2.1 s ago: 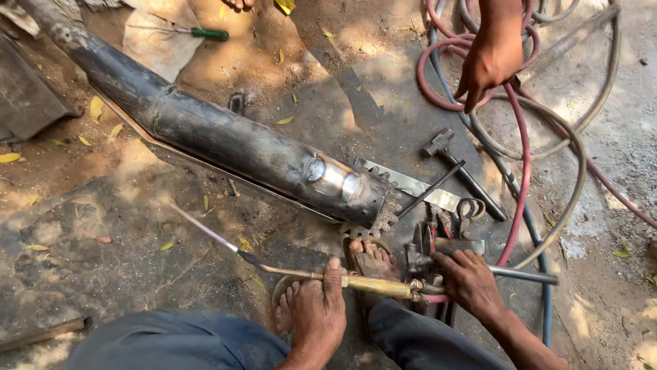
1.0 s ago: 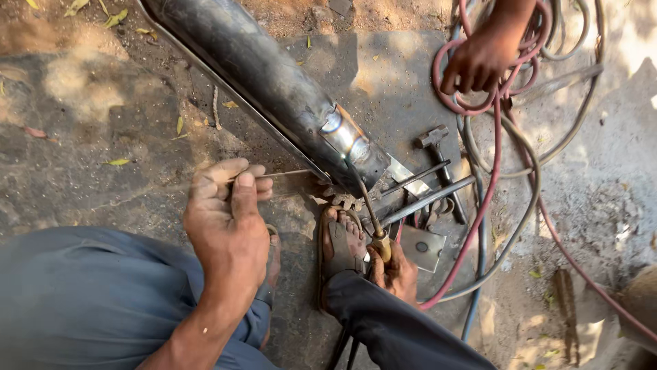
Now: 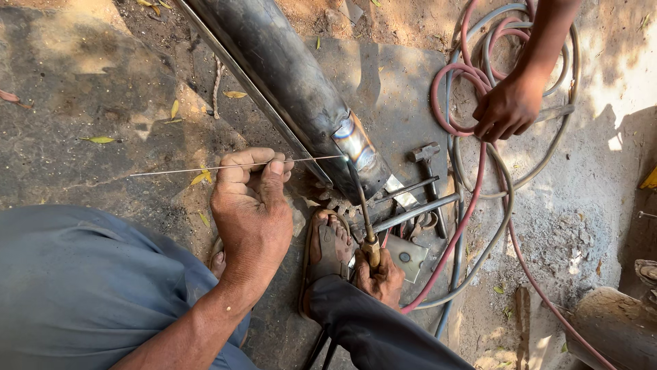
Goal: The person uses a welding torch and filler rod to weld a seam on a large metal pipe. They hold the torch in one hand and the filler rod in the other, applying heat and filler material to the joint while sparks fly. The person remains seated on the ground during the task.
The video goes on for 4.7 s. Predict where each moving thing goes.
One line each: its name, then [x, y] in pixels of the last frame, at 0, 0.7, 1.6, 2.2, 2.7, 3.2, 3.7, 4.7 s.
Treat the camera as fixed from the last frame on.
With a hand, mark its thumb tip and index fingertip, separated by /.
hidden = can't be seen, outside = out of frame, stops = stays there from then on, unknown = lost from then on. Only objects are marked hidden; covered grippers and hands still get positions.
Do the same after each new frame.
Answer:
right hand: [360, 254]/[366, 250] [361, 249]/[366, 242] [363, 247]/[370, 239] stops

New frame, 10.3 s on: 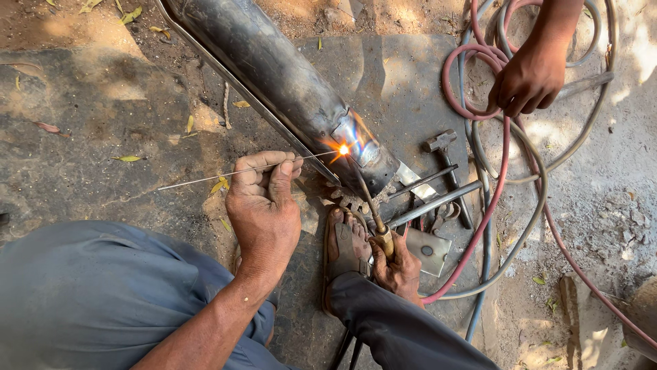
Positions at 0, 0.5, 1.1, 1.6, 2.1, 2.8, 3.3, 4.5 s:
brass gas welding torch: [380, 225] [378, 225] [380, 221] [367, 236] [325, 248] [327, 252] [322, 248] [331, 253]
thin metal filler rod: [248, 170] [248, 169] [245, 166] [336, 285] [297, 281] [320, 287] [318, 286] [315, 287]
small hammer with long silver steel handle: [430, 205] [430, 205] [430, 205] [430, 205] [430, 205] [443, 250] [402, 208] [426, 212]
left hand: [289, 164]/[283, 157] [289, 163]/[284, 157] [290, 162]/[285, 154] [329, 247]/[332, 240] [328, 240]/[328, 244] [345, 254]/[341, 251] [341, 252]/[340, 250] [345, 253]/[335, 247]
right hand: [373, 241]/[383, 227] [372, 242]/[383, 228] [378, 239]/[385, 223] [365, 253]/[376, 235] [380, 230]/[378, 214] [431, 243]/[436, 211] [354, 179]/[357, 154] [389, 188]/[404, 163]

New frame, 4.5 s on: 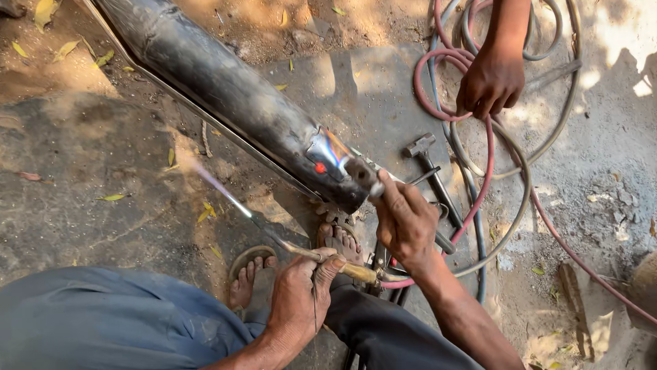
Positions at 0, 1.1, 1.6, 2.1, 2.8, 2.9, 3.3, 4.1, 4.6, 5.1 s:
brass gas welding torch: [326, 262] [321, 261] [328, 266] [366, 250] [381, 249] [381, 248] [372, 254] [375, 253] [377, 253] [374, 235]
thin metal filler rod: [314, 298] [312, 289] [319, 304] [329, 324] [307, 249] [303, 259] [290, 254] stops
small hammer with long silver steel handle: [406, 211] [421, 234] [463, 256] stops
left hand: [339, 260]/[331, 255] [338, 261]/[332, 256] [347, 267]/[338, 263] [346, 247]/[342, 234] [311, 250]/[301, 250] [314, 256]/[305, 249] [301, 252]/[295, 246] stops
right hand: [372, 192]/[380, 166] [376, 231]/[378, 209] [379, 278]/[373, 252] [368, 279]/[371, 260] [383, 285]/[387, 295] [382, 283]/[388, 295] [374, 293]/[377, 292] [375, 285]/[375, 287] [379, 286]/[376, 282] [383, 273]/[385, 264]

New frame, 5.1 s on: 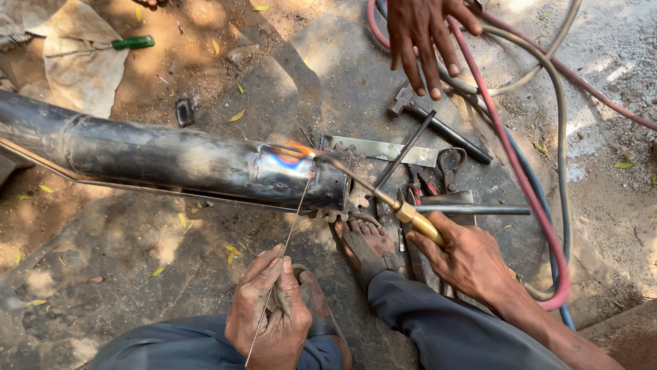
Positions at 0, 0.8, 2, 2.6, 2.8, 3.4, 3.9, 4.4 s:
brass gas welding torch: [397, 207] [404, 217] [403, 223] stops
right hand: [417, 243]/[422, 230] [414, 254]/[422, 245] [413, 257]/[429, 262] [411, 258]/[429, 264] [411, 257]/[429, 264] [411, 258]/[425, 263] [412, 257]/[429, 263] [412, 256]/[430, 265]

